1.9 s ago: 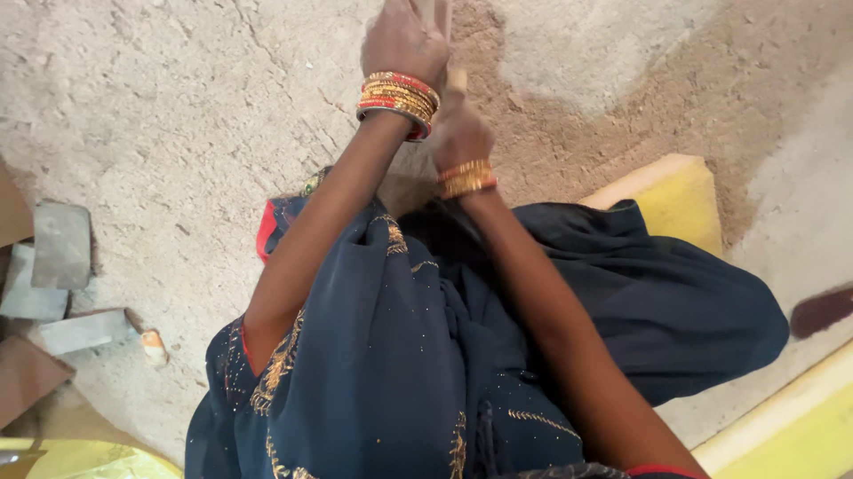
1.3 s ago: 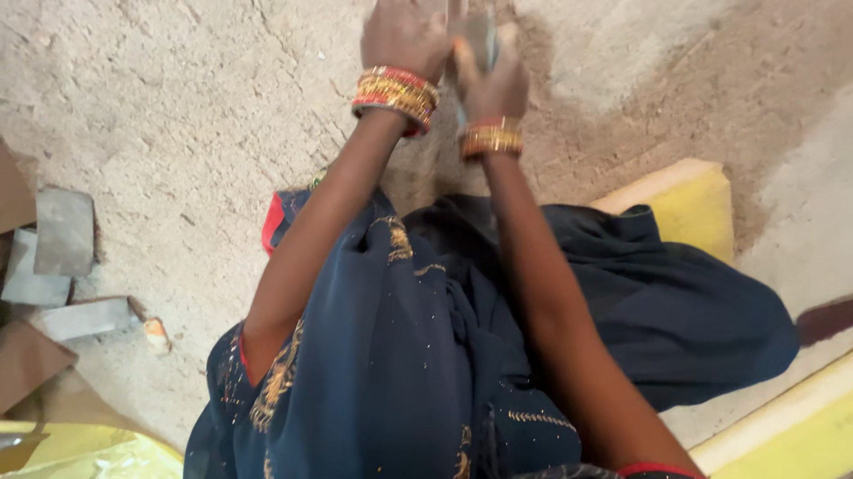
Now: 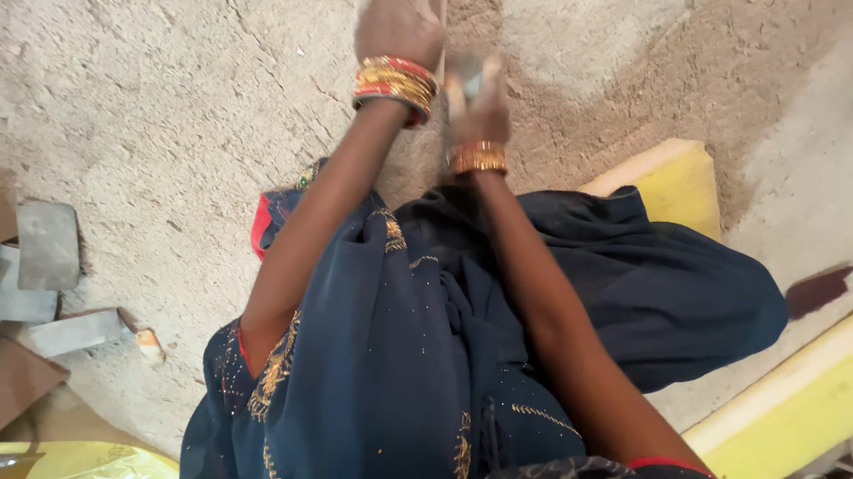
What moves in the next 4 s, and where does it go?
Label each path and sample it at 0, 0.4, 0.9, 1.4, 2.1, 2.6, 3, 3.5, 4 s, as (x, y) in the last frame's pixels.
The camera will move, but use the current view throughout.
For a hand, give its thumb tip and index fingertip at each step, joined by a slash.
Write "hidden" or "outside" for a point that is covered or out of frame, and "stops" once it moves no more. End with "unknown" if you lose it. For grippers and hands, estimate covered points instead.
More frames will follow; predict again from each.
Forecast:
grey-blue folded sandpaper: (462, 77) (452, 88) (483, 27) outside (433, 51) (420, 68) (451, 102) (444, 88) (463, 83)
T-shaped wooden bracket: (437, 21) (437, 21) (429, 28) (419, 35) (382, 26) (339, 18) (360, 13) (416, 49) (423, 51)
left hand: (418, 0)/(409, 18) outside/(404, 18) (407, 2)/(396, 12) (401, 5)/(379, 12) (383, 8)/(345, 5) (345, 38)/outside (379, 85)/outside (438, 87)/(386, 0) (449, 88)/outside
right hand: (453, 66)/(481, 58) (439, 83)/(465, 80) (473, 23)/(490, 26) outside (426, 39)/(444, 33) (412, 57)/(419, 45) (446, 83)/(450, 77) (425, 92)/(457, 80) (441, 78)/(472, 69)

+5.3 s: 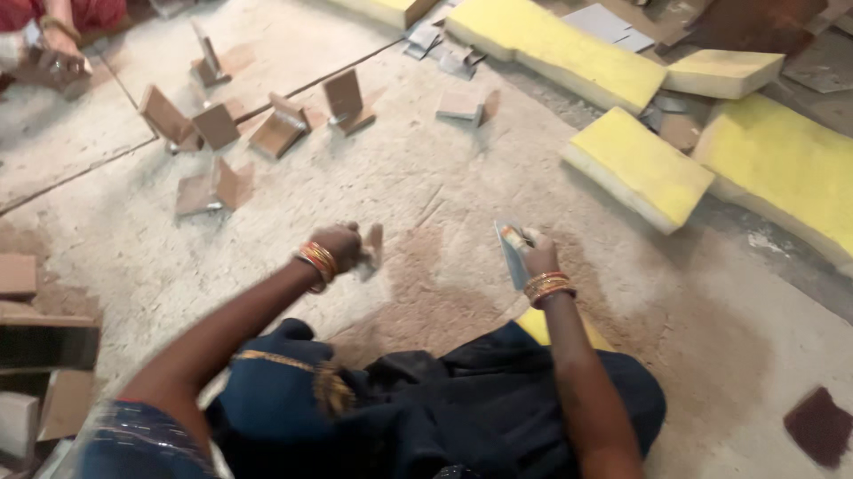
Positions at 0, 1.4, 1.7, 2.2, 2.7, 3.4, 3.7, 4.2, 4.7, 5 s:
grey-blue folded sandpaper: (510, 250) (421, 277) (416, 269) (426, 260) (436, 285) (430, 259) (447, 302) (432, 283) (443, 295) (433, 290)
T-shaped wooden bracket: (369, 249) (413, 287) (415, 292) (420, 288) (420, 294) (422, 289) (427, 287) (421, 283) (431, 276) (432, 276)
left hand: (365, 260)/(354, 254) (408, 306)/(408, 303) (408, 308)/(410, 306) (402, 303)/(405, 301) (403, 307)/(404, 303) (403, 300)/(407, 298) (403, 304)/(406, 300) (403, 300)/(404, 293) (411, 285)/(413, 284) (413, 283)/(415, 284)
right hand: (507, 234)/(510, 242) (409, 278)/(430, 271) (406, 272)/(430, 265) (422, 257)/(437, 257) (431, 281)/(443, 282) (435, 256)/(446, 251) (436, 293)/(448, 294) (421, 284)/(446, 279) (437, 298)/(462, 298) (430, 295)/(452, 288)

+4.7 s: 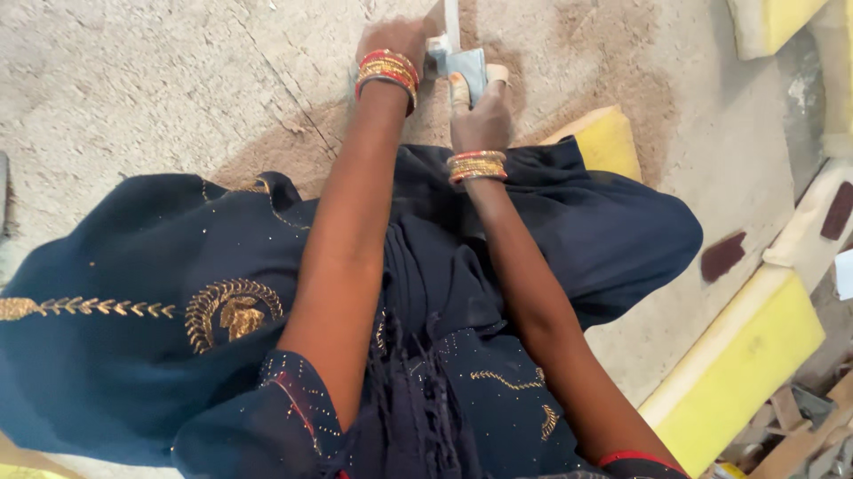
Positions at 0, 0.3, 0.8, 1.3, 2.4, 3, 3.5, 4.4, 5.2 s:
grey-blue folded sandpaper: (467, 75) (457, 64) (475, 84) (464, 77) (453, 34) (450, 16) (470, 91) (454, 57) (452, 44)
T-shaped wooden bracket: (444, 36) (446, 35) (441, 50) (430, 58) (425, 48) (429, 50) (429, 38) (404, 44) (407, 41)
left hand: (413, 41)/(415, 40) (418, 40)/(419, 41) (412, 49)/(414, 50) (400, 62)/(401, 55) (397, 57)/(402, 50) (402, 58)/(406, 55) (398, 58)/(400, 45) (404, 87)/(394, 54) (409, 89)/(402, 59)
right hand: (460, 78)/(489, 84) (453, 71)/(482, 67) (469, 69)/(479, 71) (456, 61)/(471, 59) (462, 12)/(482, 15) outside (464, 79)/(488, 84) (448, 54)/(463, 59) (448, 40)/(475, 39)

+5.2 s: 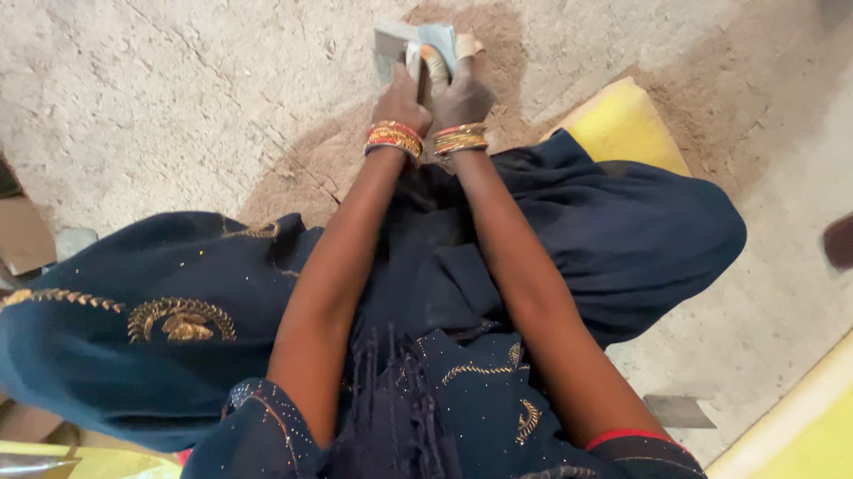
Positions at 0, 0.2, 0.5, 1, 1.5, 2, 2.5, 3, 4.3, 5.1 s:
grey-blue folded sandpaper: (437, 45) (447, 49) (433, 48) (434, 51) (475, 72) (444, 32) (458, 46) (465, 39) (476, 44) (514, 99)
T-shaped wooden bracket: (404, 51) (407, 50) (404, 48) (405, 44) (401, 45) (420, 49) (429, 44) (438, 37) (445, 42) (442, 77)
left hand: (415, 98)/(404, 69) (413, 103)/(404, 74) (411, 101)/(402, 72) (413, 100)/(403, 71) (385, 94)/(381, 67) (407, 98)/(399, 76) (412, 89)/(409, 72) (422, 74)/(422, 69) (428, 73)/(427, 73) (431, 133)/(424, 39)
right hand: (430, 43)/(462, 33) (438, 49)/(464, 41) (427, 49)/(455, 42) (427, 52)/(456, 42) (471, 48)/(477, 44) (427, 29)/(457, 21) (439, 50)/(469, 41) (452, 45)/(486, 32) (457, 46)/(475, 41) (499, 79)/(504, 83)

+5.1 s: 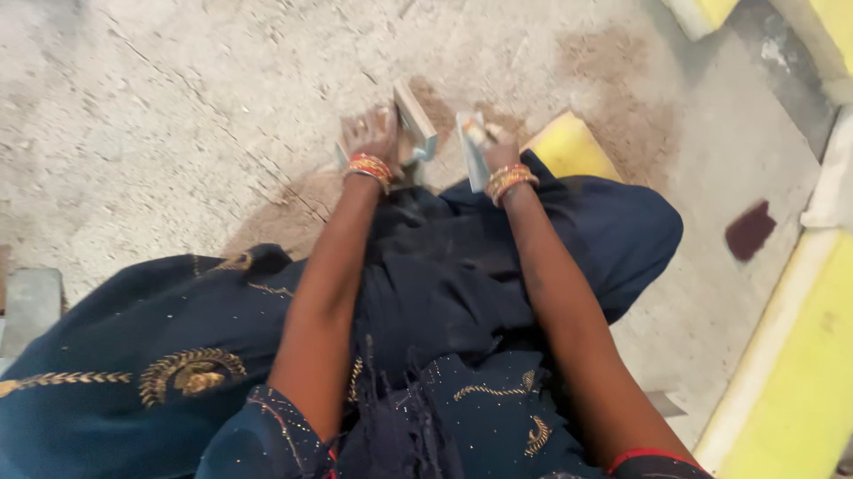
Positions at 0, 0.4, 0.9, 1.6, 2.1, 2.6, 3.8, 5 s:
grey-blue folded sandpaper: (472, 141) (399, 140) (388, 73) (394, 59) (401, 81) (421, 119) (410, 128) (412, 114)
T-shaped wooden bracket: (408, 126) (355, 112) (371, 120) (380, 111) (378, 110) (376, 112) (373, 104) (376, 105)
left hand: (400, 174)/(391, 95) (376, 158)/(344, 72) (395, 149)/(353, 87) (400, 139)/(357, 70) (403, 134)/(352, 69) stops
right hand: (459, 124)/(461, 130) (390, 131)/(401, 128) (384, 70)/(404, 70) (388, 71)/(416, 59) (395, 80)/(419, 74) (414, 119)/(419, 112) (397, 134)/(412, 121) (395, 117)/(413, 106)

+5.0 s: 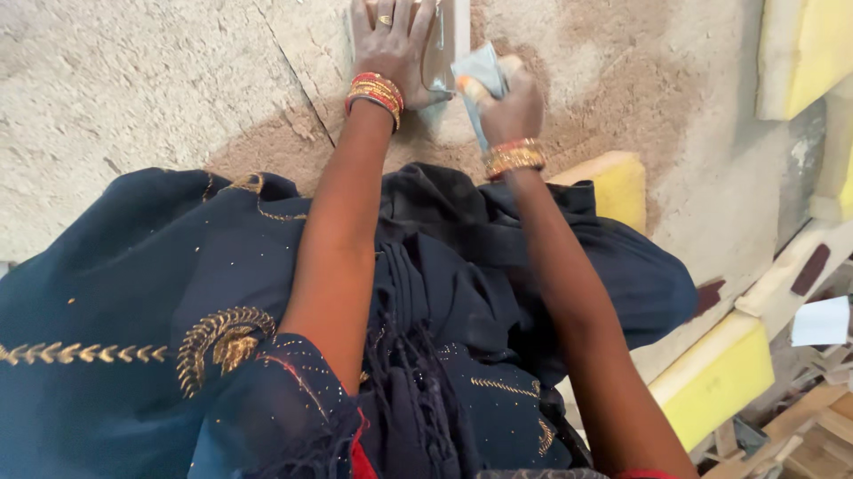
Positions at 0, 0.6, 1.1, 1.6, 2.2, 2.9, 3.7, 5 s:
grey-blue folded sandpaper: (478, 80) (466, 25) (481, 78) (482, 87) outside (484, 94) (476, 70) (476, 61)
right hand: (460, 76)/(483, 70) (463, 34)/(491, 37) (468, 70)/(484, 61) (468, 67)/(478, 62) outside (473, 90)/(487, 89) (464, 62)/(474, 58) (466, 53)/(476, 49)

